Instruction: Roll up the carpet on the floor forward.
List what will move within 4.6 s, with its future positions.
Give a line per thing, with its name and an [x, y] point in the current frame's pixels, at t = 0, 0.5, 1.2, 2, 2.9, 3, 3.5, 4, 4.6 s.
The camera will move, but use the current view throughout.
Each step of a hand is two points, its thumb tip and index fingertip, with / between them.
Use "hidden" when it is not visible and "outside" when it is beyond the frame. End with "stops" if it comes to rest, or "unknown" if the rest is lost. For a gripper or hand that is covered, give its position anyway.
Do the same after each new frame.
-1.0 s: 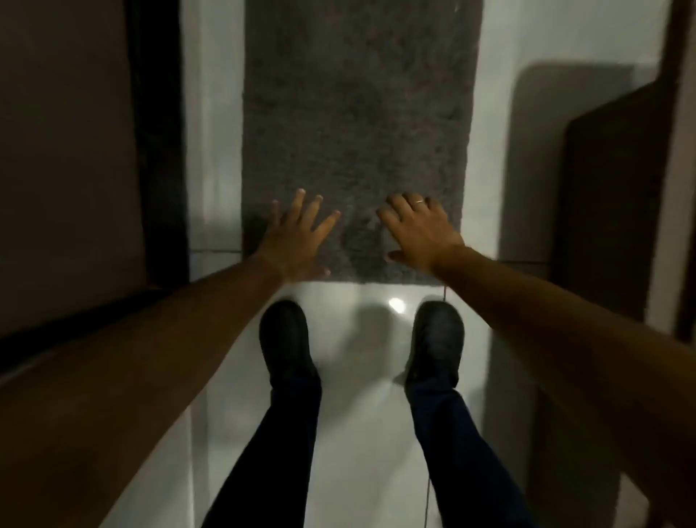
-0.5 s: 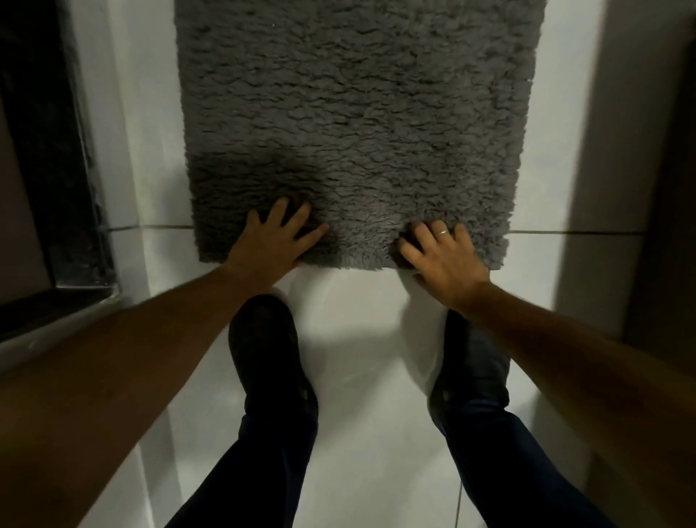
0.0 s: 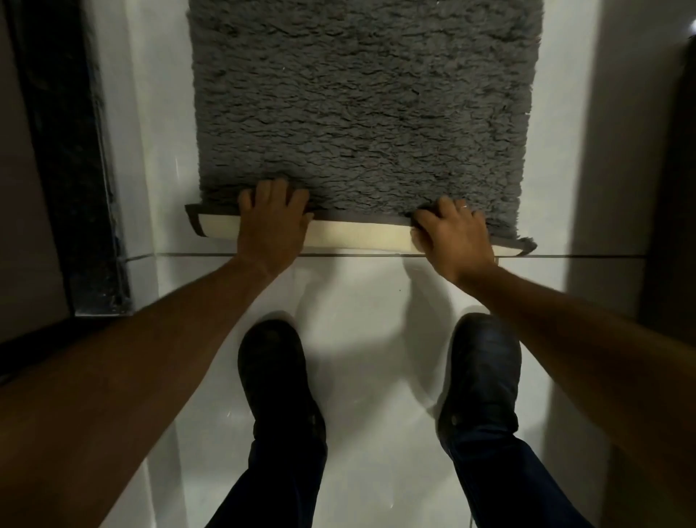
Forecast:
gray shaggy carpet with cream backing: [362, 128] [364, 120] [367, 79] [365, 81] [365, 124] [365, 131] [361, 97] [364, 158] [363, 200]
left hand: [302, 216]/[294, 207] [305, 244]/[311, 209] [328, 214]/[308, 139] [344, 252]/[322, 166] [325, 269]/[327, 223] [325, 272]/[326, 227] [340, 254]/[325, 160] [328, 245]/[325, 188] [347, 259]/[330, 163]
right hand: [418, 232]/[421, 215] [403, 242]/[427, 222] [414, 189]/[432, 147] [424, 204]/[436, 163] [430, 265]/[428, 223] [428, 271]/[434, 219] [411, 201]/[440, 122] [431, 231]/[429, 174] [421, 247]/[437, 173]

